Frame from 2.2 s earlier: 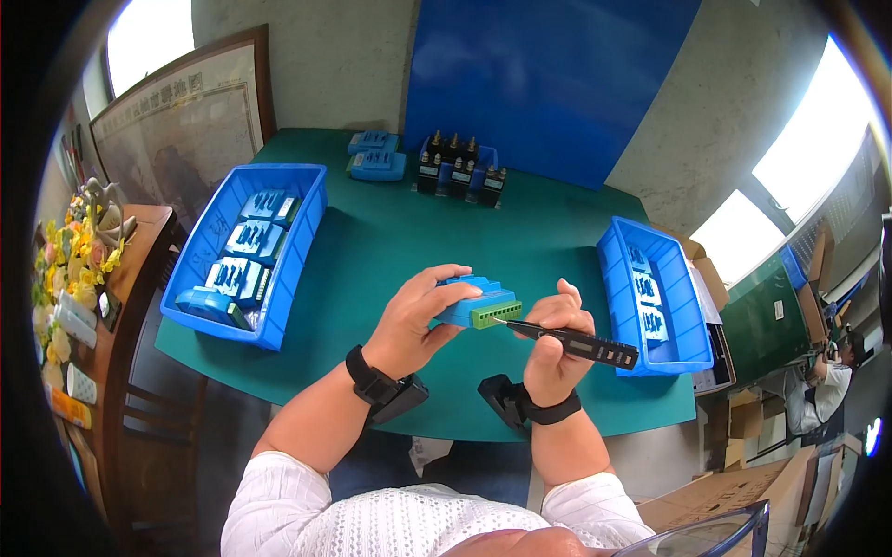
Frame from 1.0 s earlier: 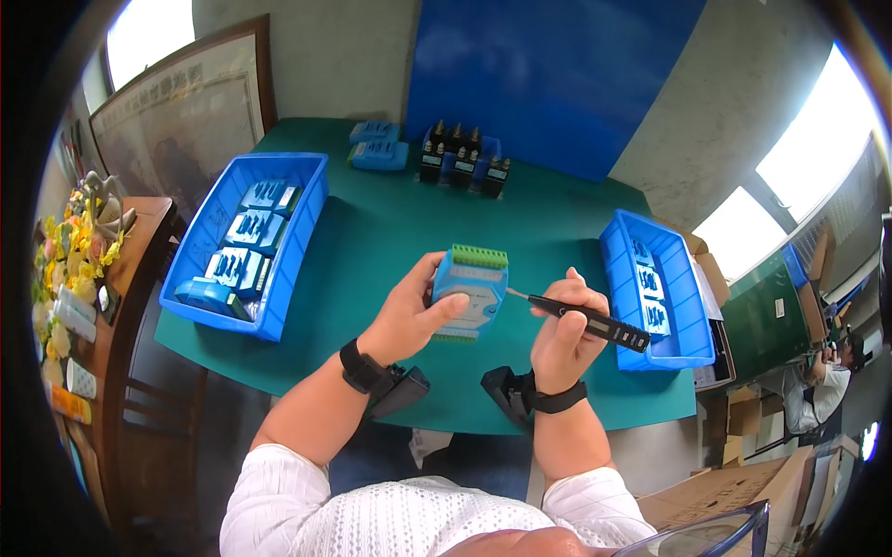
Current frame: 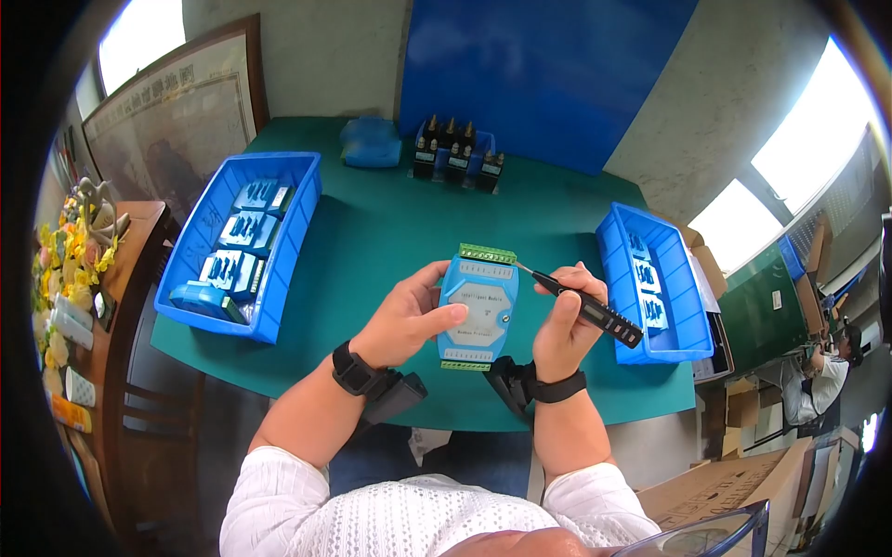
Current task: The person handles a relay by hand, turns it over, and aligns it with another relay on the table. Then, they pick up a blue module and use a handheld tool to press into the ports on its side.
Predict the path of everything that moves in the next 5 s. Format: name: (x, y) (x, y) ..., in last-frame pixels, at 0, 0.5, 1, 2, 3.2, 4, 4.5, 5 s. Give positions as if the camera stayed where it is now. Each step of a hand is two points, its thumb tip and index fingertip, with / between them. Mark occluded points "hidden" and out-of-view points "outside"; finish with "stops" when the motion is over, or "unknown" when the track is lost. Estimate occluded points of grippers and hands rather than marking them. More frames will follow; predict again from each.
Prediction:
black voltage tester pen: (585, 306) (581, 305) (575, 307) (559, 308) (560, 324) (560, 326) (562, 325) (554, 328)
right hand: (566, 292)/(559, 284) (557, 290)/(555, 281) (540, 288)/(548, 281) (518, 285)/(539, 279) (510, 303)/(542, 298) (509, 309)/(540, 296) (512, 312)/(544, 297) (501, 311)/(540, 303)

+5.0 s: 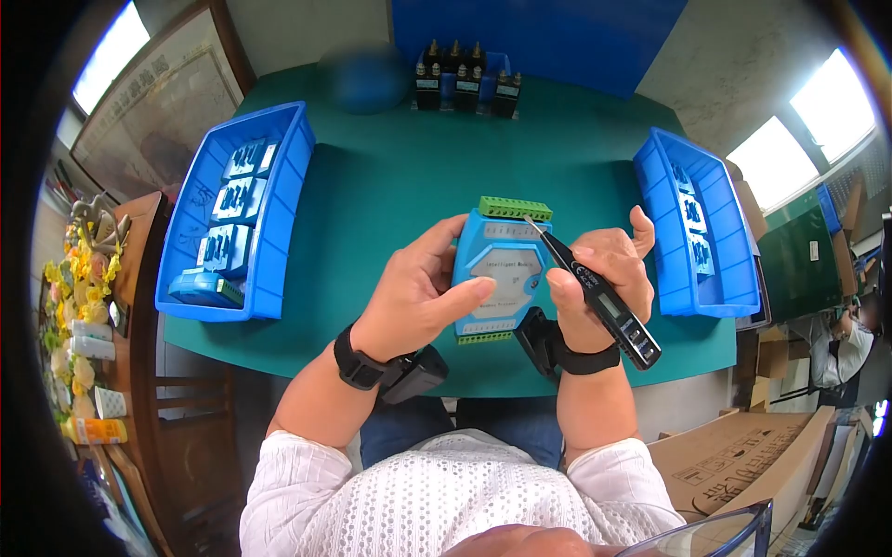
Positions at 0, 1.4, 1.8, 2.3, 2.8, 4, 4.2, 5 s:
blue module with green terminals: (500, 270) (502, 269) (502, 270) (485, 264) (469, 241) (477, 269) stops
black voltage tester pen: (598, 295) (595, 290) (591, 292) (603, 230) (616, 212) (601, 201) (593, 220) (585, 220)
left hand: (493, 283)/(488, 217) (492, 281)/(486, 222) (493, 283)/(487, 222) (474, 269)/(467, 210) (463, 258)/(448, 199) (463, 274)/(454, 209) stops
right hand: (528, 273)/(579, 260) (523, 278)/(572, 255) (519, 276)/(570, 256) (496, 223)/(554, 207) (538, 209)/(574, 180) (544, 203)/(551, 189) (522, 227)/(544, 201) (529, 235)/(551, 212)

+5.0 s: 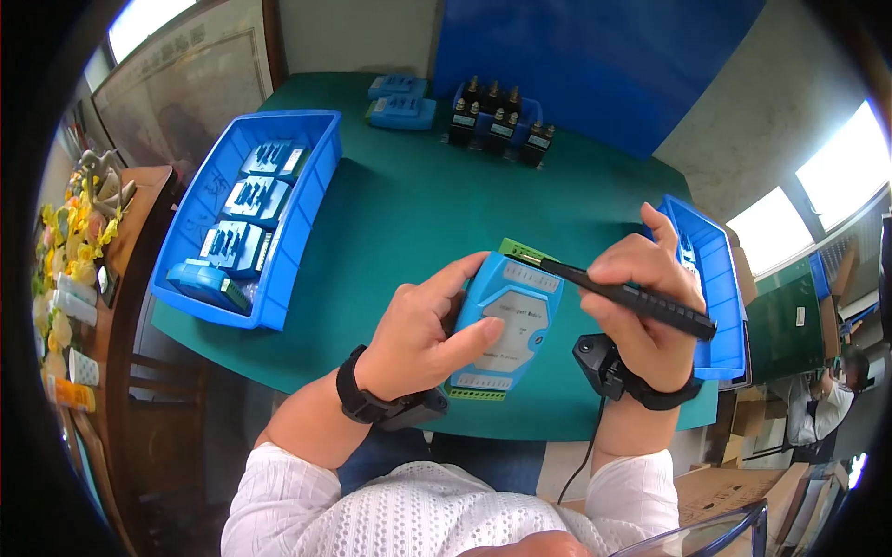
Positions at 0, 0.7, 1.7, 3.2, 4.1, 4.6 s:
blue module with green terminals: (506, 319) (512, 324) (512, 324) (474, 250) (461, 228) (476, 242)
black voltage tester pen: (624, 295) (638, 287) (620, 317) (639, 258) (623, 237) (618, 314)
left hand: (499, 325)/(492, 262) (502, 328)/(498, 263) (505, 331)/(495, 264) (466, 274)/(458, 207) (453, 244)/(443, 197) (467, 258)/(448, 207)
right hand: (573, 301)/(596, 283) (589, 288)/(614, 265) (569, 305)/(601, 293) (630, 259)/(630, 225) (645, 228)/(613, 222) (649, 321)/(608, 297)

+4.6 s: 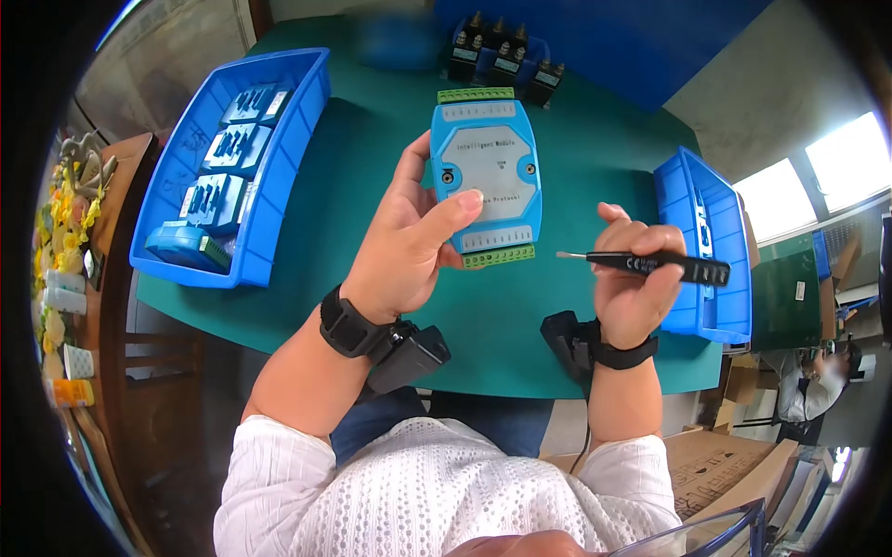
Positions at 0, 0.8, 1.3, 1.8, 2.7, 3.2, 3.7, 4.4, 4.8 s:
blue module with green terminals: (486, 175) (487, 176) (490, 176) (491, 180) (490, 180) (495, 184) (498, 186) (501, 190) (504, 191)
black voltage tester pen: (649, 265) (638, 297) (639, 292) (628, 293) (618, 302) (629, 313) (620, 306) (614, 316) (612, 323)
left hand: (477, 192)/(451, 137) (484, 192)/(454, 133) (492, 202)/(450, 129) (491, 207)/(449, 134) (493, 206)/(452, 135) (484, 204)/(456, 142) (489, 206)/(458, 143) (494, 210)/(463, 145) (497, 213)/(466, 148)
right hand: (684, 275)/(637, 244) (630, 320)/(621, 273) (623, 315)/(615, 269) (583, 307)/(595, 269) (566, 313)/(581, 280) (566, 332)/(597, 288) (552, 324)/(587, 282) (548, 343)/(585, 293) (557, 315)/(583, 298)

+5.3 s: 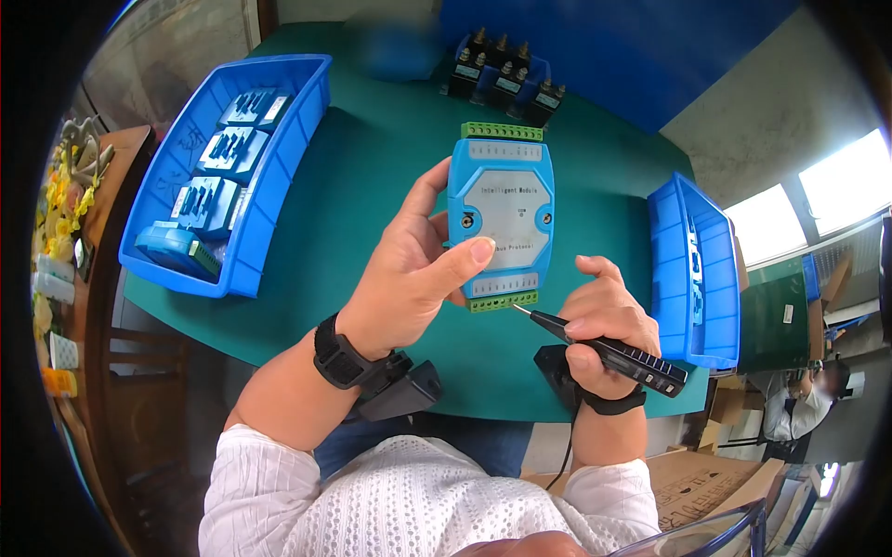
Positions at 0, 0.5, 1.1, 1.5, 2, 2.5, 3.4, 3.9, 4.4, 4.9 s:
blue module with green terminals: (502, 214) (501, 215) (506, 219) (505, 220) (504, 220) (507, 223) (484, 209) (487, 215) stops
black voltage tester pen: (605, 347) (601, 348) (601, 359) (591, 354) (587, 358) (604, 343) (634, 314) (643, 304) (638, 306) (633, 315)
left hand: (493, 239)/(465, 166) (493, 240)/(463, 166) (499, 245)/(468, 171) (501, 243)/(468, 170) (502, 245)/(469, 170) (505, 251)/(474, 173) (465, 207)/(466, 193) (443, 183)/(491, 193) stops
right hand: (554, 351)/(572, 329) (545, 363)/(570, 327) (537, 385)/(569, 337) (523, 365)/(555, 330) (521, 365)/(549, 333) unknown

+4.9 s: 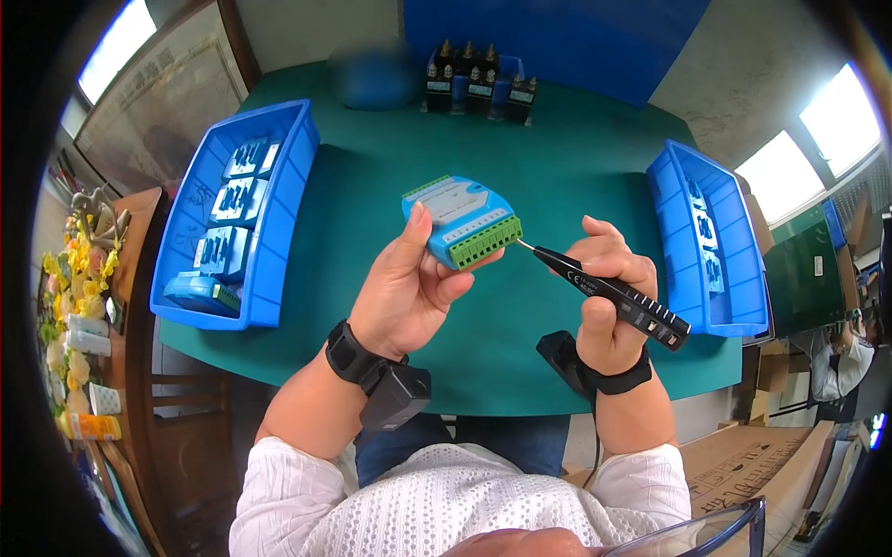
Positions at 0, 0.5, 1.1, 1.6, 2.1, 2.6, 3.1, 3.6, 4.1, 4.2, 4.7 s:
black voltage tester pen: (609, 292) (607, 295) (606, 296) (610, 294) (606, 291) (605, 296) (603, 299) (596, 301) (590, 307) (590, 307) (589, 314)
right hand: (577, 309)/(583, 264) (572, 312)/(579, 270) (566, 307)/(578, 271) (573, 302)/(584, 266) (573, 303)/(582, 265) (573, 310)/(583, 268) (566, 313)/(573, 273) (555, 318)/(568, 274) (553, 326)/(562, 280) (551, 328)/(561, 279) (552, 340)/(562, 288)

